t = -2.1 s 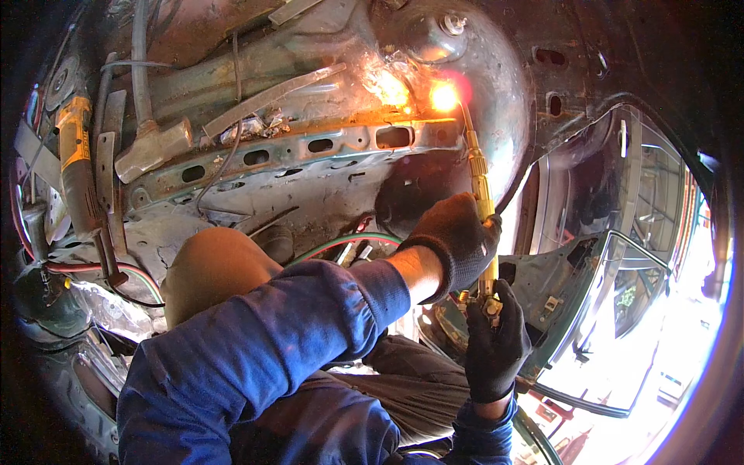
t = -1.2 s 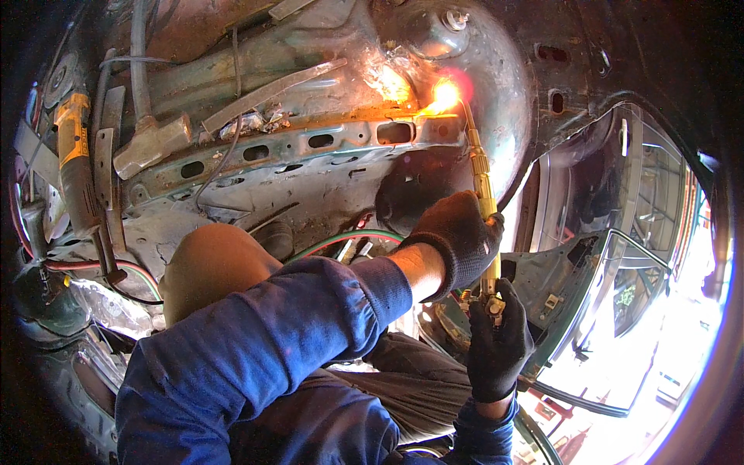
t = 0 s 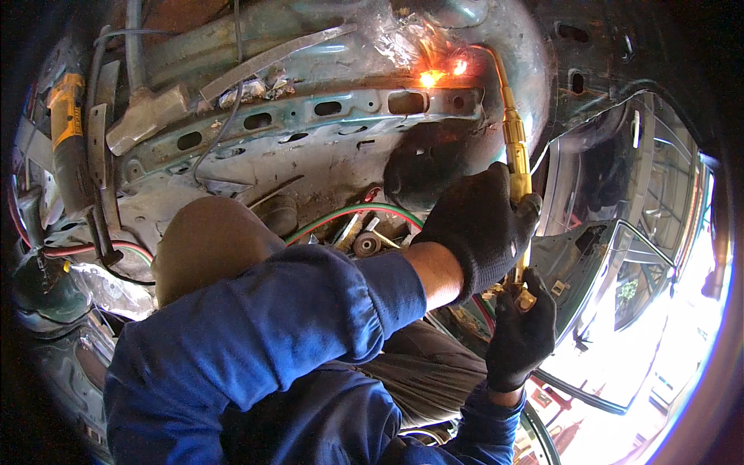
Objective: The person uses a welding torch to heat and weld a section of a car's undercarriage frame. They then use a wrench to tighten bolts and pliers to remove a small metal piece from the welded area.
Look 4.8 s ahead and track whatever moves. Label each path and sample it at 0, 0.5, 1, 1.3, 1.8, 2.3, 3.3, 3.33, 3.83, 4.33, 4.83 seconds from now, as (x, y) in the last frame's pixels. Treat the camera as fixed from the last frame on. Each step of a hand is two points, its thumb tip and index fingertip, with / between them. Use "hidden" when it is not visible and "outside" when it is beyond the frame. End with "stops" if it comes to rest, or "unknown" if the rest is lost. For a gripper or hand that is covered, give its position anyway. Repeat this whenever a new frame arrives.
brass welding torch: (520, 180) (502, 178) (499, 177) (497, 175) (494, 179) (494, 172) (492, 174) (492, 177) (491, 170) stops
left hand: (529, 201)/(504, 200) (512, 204)/(490, 199) (508, 199)/(485, 185) (509, 196)/(483, 190) (505, 204)/(480, 202) (504, 196)/(477, 188) (502, 200)/(476, 196) (503, 200)/(477, 195) (501, 192)/(477, 190) stops
right hand: (499, 292)/(531, 270) (485, 294)/(512, 271) (481, 287)/(510, 268) (481, 285)/(506, 267) (478, 285)/(503, 269) (477, 278)/(499, 260) (477, 284)/(498, 263) (477, 284)/(498, 264) (475, 279)/(496, 261) (474, 277)/(500, 256) (474, 276)/(500, 255)

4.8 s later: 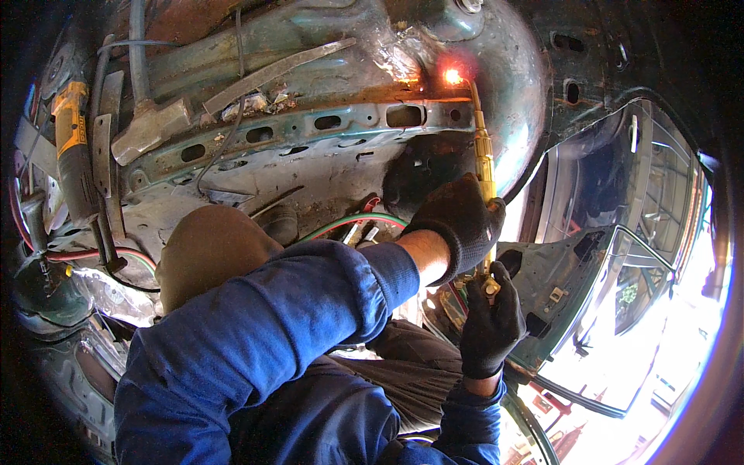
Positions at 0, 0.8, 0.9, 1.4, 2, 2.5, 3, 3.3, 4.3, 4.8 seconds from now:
brass welding torch: (486, 181) (513, 185) (516, 182) (518, 177) (519, 178) (519, 180) (518, 183) (529, 187) (497, 190) (498, 190)
left hand: (497, 203)/(470, 201) (528, 199)/(503, 204) (531, 196)/(507, 201) (533, 188)/(515, 198) (532, 191)/(515, 200) (530, 194)/(516, 202) (533, 192)/(510, 202) (542, 206)/(515, 201) (503, 214)/(484, 221) (506, 216)/(486, 220)
right hand: (472, 285)/(497, 265) (502, 300)/(531, 276) (508, 300)/(539, 274) (518, 297)/(549, 272) (523, 299)/(548, 276) (528, 297)/(550, 269) (525, 298)/(548, 273) (522, 303)/(543, 282) (483, 297)/(503, 278) (481, 300)/(504, 279)

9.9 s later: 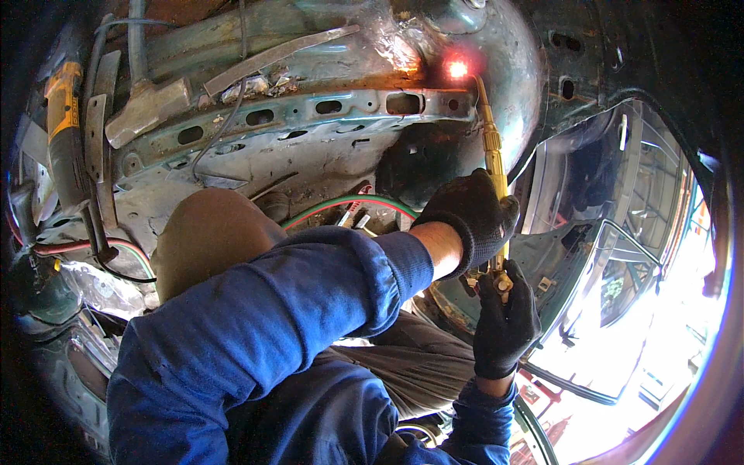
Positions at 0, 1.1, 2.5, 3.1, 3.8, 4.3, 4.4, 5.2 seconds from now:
brass welding torch: (498, 178) (500, 179) (480, 179) (478, 178) (477, 178) (478, 177) (479, 177) (479, 171)
left hand: (513, 203)/(483, 202) (514, 202)/(486, 207) (486, 205)/(464, 207) (484, 203)/(462, 208) (487, 203)/(461, 203) (488, 202)/(459, 203) (488, 202)/(461, 204) (490, 199)/(464, 197)
right hand: (482, 285)/(506, 266) (487, 286)/(513, 262) (460, 277)/(481, 260) (457, 274)/(484, 254) stops

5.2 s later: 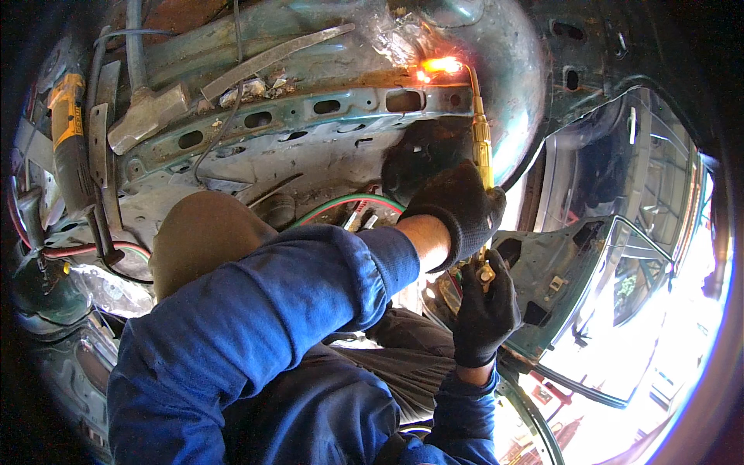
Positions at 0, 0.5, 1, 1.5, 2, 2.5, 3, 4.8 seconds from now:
brass welding torch: (484, 167) (480, 163) (481, 165) (481, 165) (482, 165) (502, 173) (510, 198) (528, 231)
left hand: (496, 195)/(469, 194) (494, 187)/(470, 183) (493, 192)/(469, 189) (493, 192)/(468, 192) (490, 192)/(467, 195) (522, 189)/(487, 191) (532, 212)/(495, 202) (545, 242)/(535, 226)
right hand: (464, 271)/(491, 252) (462, 271)/(485, 249) (465, 270)/(492, 249) (461, 271)/(481, 250) (464, 269)/(488, 247) (488, 278)/(513, 257) (490, 301)/(512, 283) (564, 346)/(559, 311)

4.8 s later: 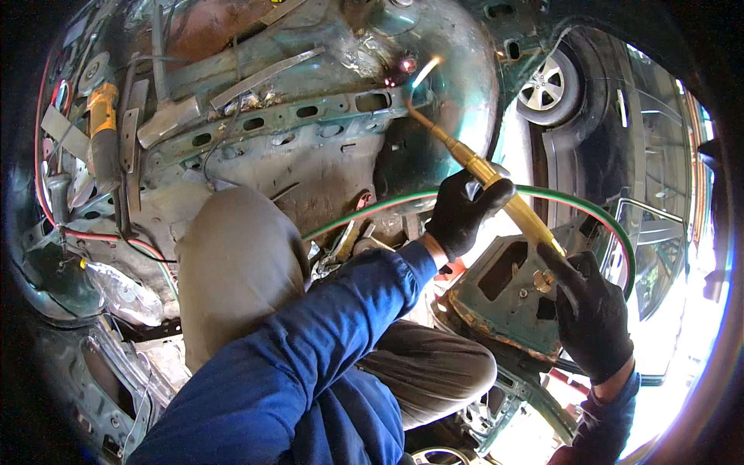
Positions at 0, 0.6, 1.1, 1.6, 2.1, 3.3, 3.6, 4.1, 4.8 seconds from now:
brass welding torch: (489, 178) (484, 139) (480, 132) (482, 133) (481, 133) (482, 132) (482, 132) (482, 136) (568, 204)
left hand: (508, 182)/(504, 181) (484, 137)/(475, 131) (481, 127)/(474, 127) (480, 129)/(476, 130) (481, 127)/(475, 127) (476, 121)/(473, 126) (478, 124)/(473, 129) (480, 123)/(473, 133) (589, 270)/(561, 219)
right hand: (565, 298)/(543, 250) (551, 224)/(534, 206) (555, 205)/(531, 187) (558, 205)/(532, 185) (556, 205)/(528, 186) (554, 205)/(527, 184) (551, 205)/(526, 185) (543, 222)/(526, 195) (575, 342)/(574, 324)

